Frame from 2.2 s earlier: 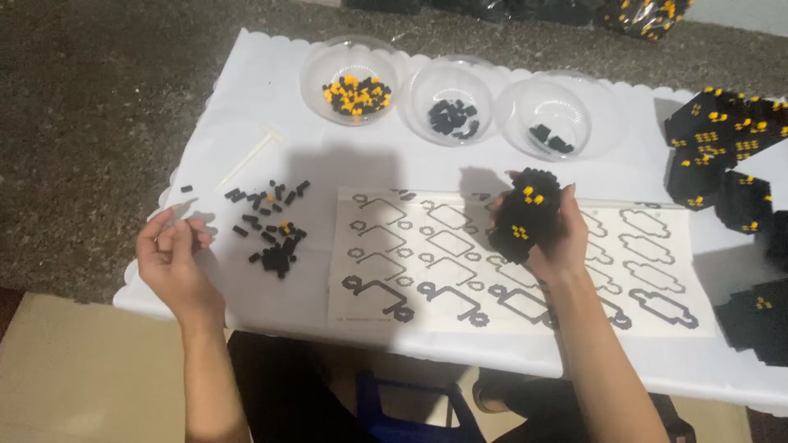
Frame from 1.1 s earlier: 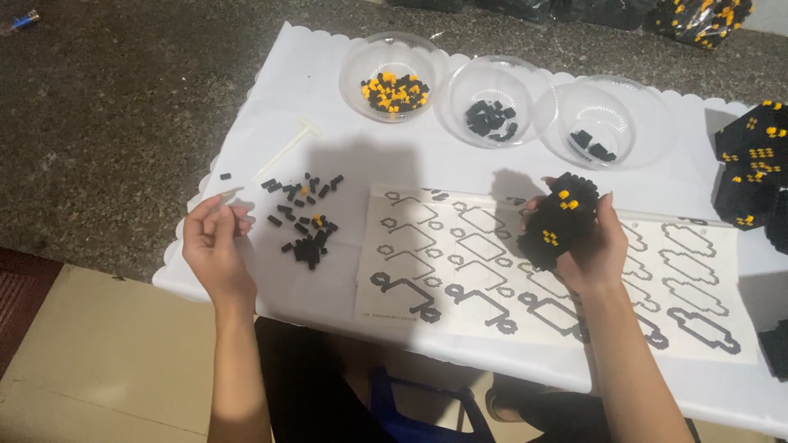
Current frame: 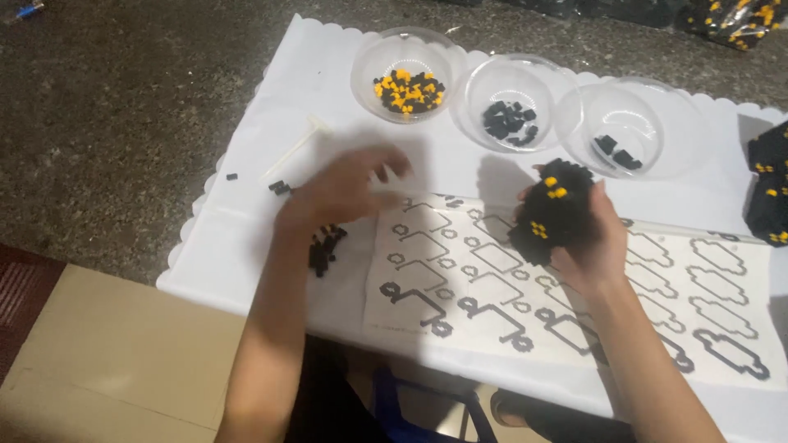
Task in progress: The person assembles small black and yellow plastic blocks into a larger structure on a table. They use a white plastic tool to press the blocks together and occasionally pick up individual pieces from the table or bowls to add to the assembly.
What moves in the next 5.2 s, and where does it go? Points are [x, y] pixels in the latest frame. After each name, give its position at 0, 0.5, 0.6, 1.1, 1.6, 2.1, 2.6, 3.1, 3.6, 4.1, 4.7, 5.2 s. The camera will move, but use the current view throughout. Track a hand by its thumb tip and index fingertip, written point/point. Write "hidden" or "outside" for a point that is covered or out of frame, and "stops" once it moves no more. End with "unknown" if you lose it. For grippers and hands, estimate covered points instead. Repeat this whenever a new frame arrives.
black and yellow block structure: [553, 213] [519, 201] [516, 202] [498, 204] [488, 211] [503, 201] [500, 200] [500, 201] [500, 202] [498, 200] [499, 201] [491, 201]
black and yellow block ring: hidden hidden hidden [499, 179] [480, 157] [432, 131] [417, 127] [412, 124] [411, 124] [429, 134] [436, 140] [467, 152]
left hand: [399, 197]/[405, 170] [386, 206]/[406, 183] [387, 209]/[405, 182] [487, 216]/[488, 158] [467, 185]/[473, 135] [422, 147]/[427, 103] [423, 146]/[431, 114] [423, 143]/[420, 112] [420, 142]/[417, 115] [437, 154]/[435, 118] [445, 161]/[443, 122] [469, 180]/[473, 122]
right hand: [602, 181]/[537, 172] [556, 168]/[511, 168] [552, 171]/[507, 170] [516, 199]/[493, 181] [502, 219]/[499, 185] [533, 190]/[507, 172] [526, 195]/[501, 176] [525, 198]/[501, 177] [523, 200]/[501, 178] [529, 195]/[494, 172] [521, 203]/[496, 170] [515, 202]/[497, 168]

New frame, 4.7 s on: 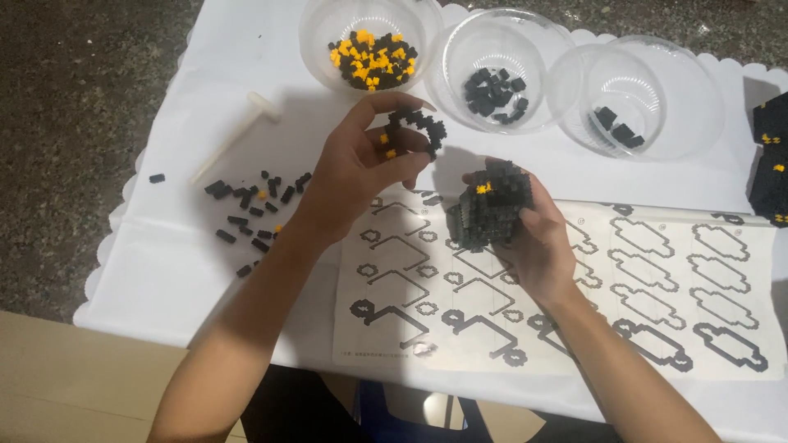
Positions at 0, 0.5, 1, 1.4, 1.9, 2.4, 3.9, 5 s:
black and yellow block structure: [491, 207] [482, 207] [487, 209] [490, 209] [484, 206] [487, 204] [479, 201] [530, 205]
black and yellow block ring: [411, 135] [452, 152] [484, 181] [487, 186] [474, 183] [474, 183] hidden hidden
left hand: [423, 163]/[418, 111] [456, 188]/[459, 112] [482, 218]/[492, 147] [488, 220]/[502, 155] [472, 210]/[489, 146] [471, 211]/[491, 147] [470, 214]/[485, 137] [245, 152]/[217, 133]
right hand: [521, 213]/[486, 165] [513, 211]/[487, 161] [513, 214]/[486, 168] [510, 218]/[487, 161] [461, 238]/[483, 159] [461, 233]/[473, 171] [461, 236]/[524, 142] [505, 228]/[575, 137]

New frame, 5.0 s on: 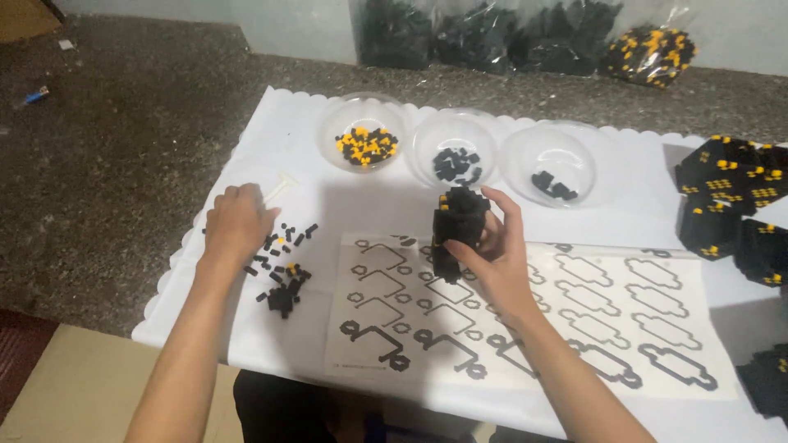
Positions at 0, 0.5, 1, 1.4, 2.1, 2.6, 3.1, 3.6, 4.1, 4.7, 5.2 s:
black and yellow block structure: [458, 233] [466, 240] [469, 232] [473, 231] [466, 232] [461, 239] [461, 241] [462, 238] [460, 243] [476, 240] [478, 235]
small white plastic mallet: [276, 193] [271, 180] [431, 230] [453, 225] [429, 191] [439, 175] [449, 174] [457, 167] [456, 172] [429, 155] [463, 203]
left hand: [274, 211]/[257, 199] [252, 202]/[261, 188] [403, 248]/[414, 222] [424, 242]/[428, 219] [419, 200]/[421, 205] [452, 228]/[427, 212] [454, 229]/[433, 211] [452, 227]/[434, 202] [455, 231]/[442, 205] [458, 190]/[430, 198] [438, 213]/[439, 219]
right hand: [442, 249]/[482, 187] [465, 246]/[463, 199] [450, 249]/[469, 205] [452, 248]/[474, 200] [449, 251]/[471, 199] [443, 259]/[461, 204] [444, 264]/[461, 205] [446, 262]/[476, 190] [445, 261]/[470, 204] [479, 245]/[502, 198] [476, 240]/[505, 196]

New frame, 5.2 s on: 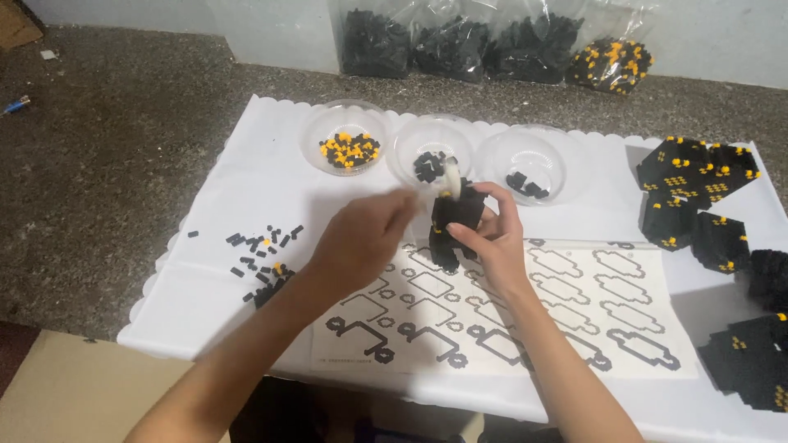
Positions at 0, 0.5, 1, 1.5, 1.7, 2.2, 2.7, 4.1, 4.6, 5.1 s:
black and yellow block structure: [454, 226] [454, 226] [458, 223] [466, 224] [465, 223] [463, 223] [465, 218] [477, 215] [474, 217] [470, 218]
small white plastic mallet: [433, 188] [449, 184] [451, 182] [455, 203] [452, 192] [435, 186] [437, 172] [459, 174] [461, 183] [455, 190]
left hand: [414, 202]/[416, 210] [429, 197]/[427, 198] [435, 197]/[431, 198] [439, 216]/[436, 215] [436, 209]/[437, 208] [457, 231]/[430, 217] [466, 219]/[427, 206] [448, 194]/[437, 202] [445, 202]/[437, 215] [439, 203]/[432, 212]
right hand: [453, 231]/[479, 189] [443, 234]/[470, 190] [429, 237]/[472, 186] [431, 234]/[473, 190] [432, 233]/[476, 188] [441, 239]/[475, 192] [432, 231]/[451, 201] [438, 226]/[488, 180] stops

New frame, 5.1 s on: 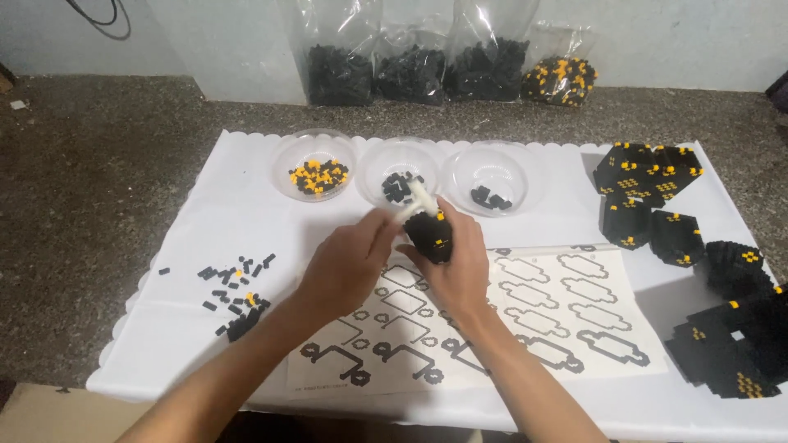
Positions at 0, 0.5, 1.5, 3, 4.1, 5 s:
black and yellow block structure: [430, 235] [434, 237] [438, 255] [429, 244] [430, 231] [446, 222]
small white plastic mallet: [410, 209] [415, 212] [427, 198] [406, 202] [404, 188] [422, 183]
left hand: [394, 223]/[392, 232] [397, 234]/[399, 234] [397, 213]/[403, 214] [408, 222]/[406, 211] [397, 198]/[409, 180] [404, 197]/[407, 198]
right hand: [400, 248]/[441, 200] [408, 245]/[447, 199] [414, 277]/[411, 237] [400, 254]/[434, 201] [410, 238]/[426, 211] [422, 232]/[463, 193]

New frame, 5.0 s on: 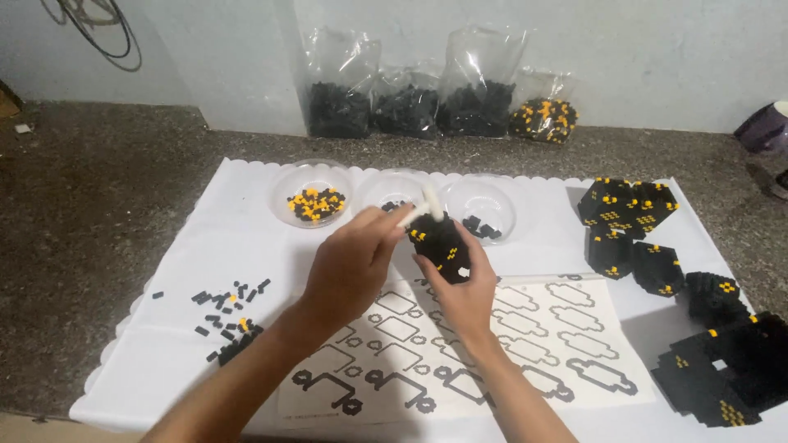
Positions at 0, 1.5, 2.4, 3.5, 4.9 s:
black and yellow block structure: [440, 249] [436, 251] [442, 249] [422, 254] [410, 269]
small white plastic mallet: [417, 212] [291, 246] [293, 260] [292, 274] [292, 274]
left hand: [400, 225]/[403, 225] [285, 249]/[291, 243] [282, 269]/[283, 262] [408, 275]/[392, 229] [413, 303]/[383, 237]
right hand: [417, 258]/[456, 222] [412, 271]/[458, 230] [429, 251]/[451, 225] [423, 235]/[424, 225] [429, 234]/[391, 253]

